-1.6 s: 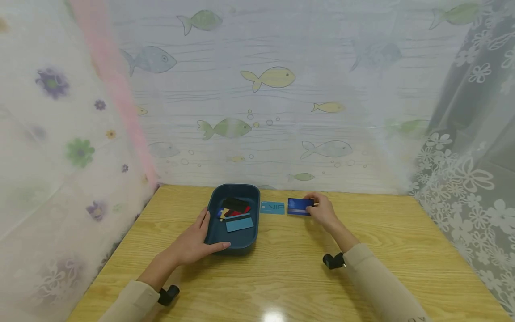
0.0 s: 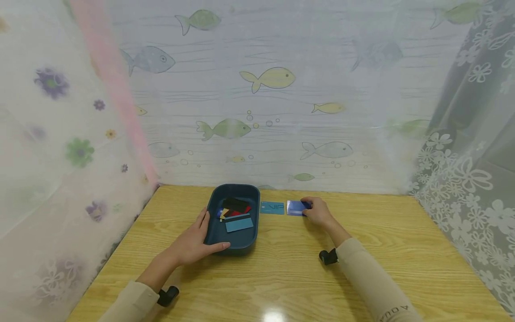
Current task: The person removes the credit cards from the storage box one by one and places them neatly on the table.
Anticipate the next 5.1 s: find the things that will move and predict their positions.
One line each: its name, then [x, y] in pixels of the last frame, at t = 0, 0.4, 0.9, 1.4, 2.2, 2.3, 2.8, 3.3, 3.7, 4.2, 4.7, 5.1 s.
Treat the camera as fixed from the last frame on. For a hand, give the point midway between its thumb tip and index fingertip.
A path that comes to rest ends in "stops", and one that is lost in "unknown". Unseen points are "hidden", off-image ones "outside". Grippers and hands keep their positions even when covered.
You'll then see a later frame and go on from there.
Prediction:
right hand: [300, 205] [300, 206] [300, 208] [300, 208] [299, 209] [299, 208] [300, 206] [292, 205] [281, 206] [263, 209] [250, 209] [241, 209]

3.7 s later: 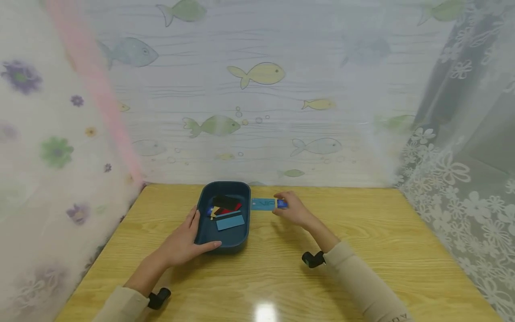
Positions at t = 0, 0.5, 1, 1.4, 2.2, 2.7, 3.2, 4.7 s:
light blue card with black stripe: [230, 221] [230, 221] [230, 221] [230, 221] [230, 221] [230, 221] [221, 223] [214, 223]
right hand: [271, 203] [254, 206] [241, 207] [232, 207] [220, 210] [218, 212] [222, 215] [220, 218]

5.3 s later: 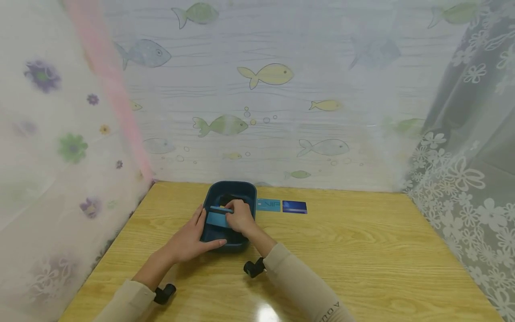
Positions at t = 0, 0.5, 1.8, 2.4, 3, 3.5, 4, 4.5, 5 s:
light blue card with black stripe: [220, 217] [221, 217] [236, 214] [247, 212] [262, 212] [276, 212] [295, 213] [308, 214] [315, 214]
right hand: [224, 212] [223, 211] [237, 208] [249, 208] [264, 207] [279, 207] [297, 208] [310, 210] [317, 209]

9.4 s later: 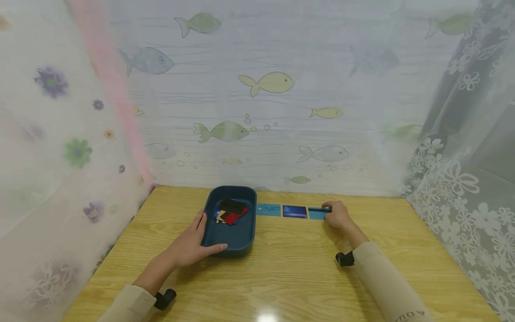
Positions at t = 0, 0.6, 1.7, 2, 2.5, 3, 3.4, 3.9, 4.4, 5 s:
right hand: [323, 211] [322, 210] [295, 210] [288, 210] [277, 211] [262, 210] [251, 209] [240, 205] [231, 202] [228, 200]

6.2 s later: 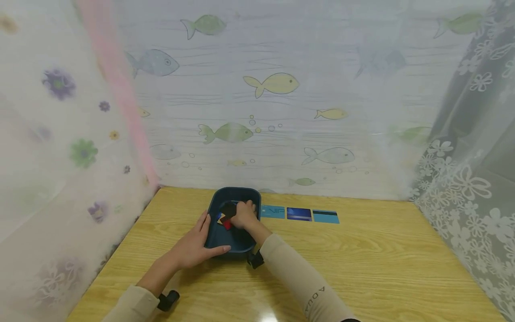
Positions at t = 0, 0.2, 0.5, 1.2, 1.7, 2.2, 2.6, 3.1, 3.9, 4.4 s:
black credit card: [230, 210] [228, 211] [228, 211] [228, 211] [228, 213] [231, 211] [231, 212] [234, 213] [244, 212] [251, 212]
right hand: [232, 217] [231, 217] [232, 214] [232, 209] [231, 203] [234, 203] [236, 206] [239, 207] [249, 208] [258, 208]

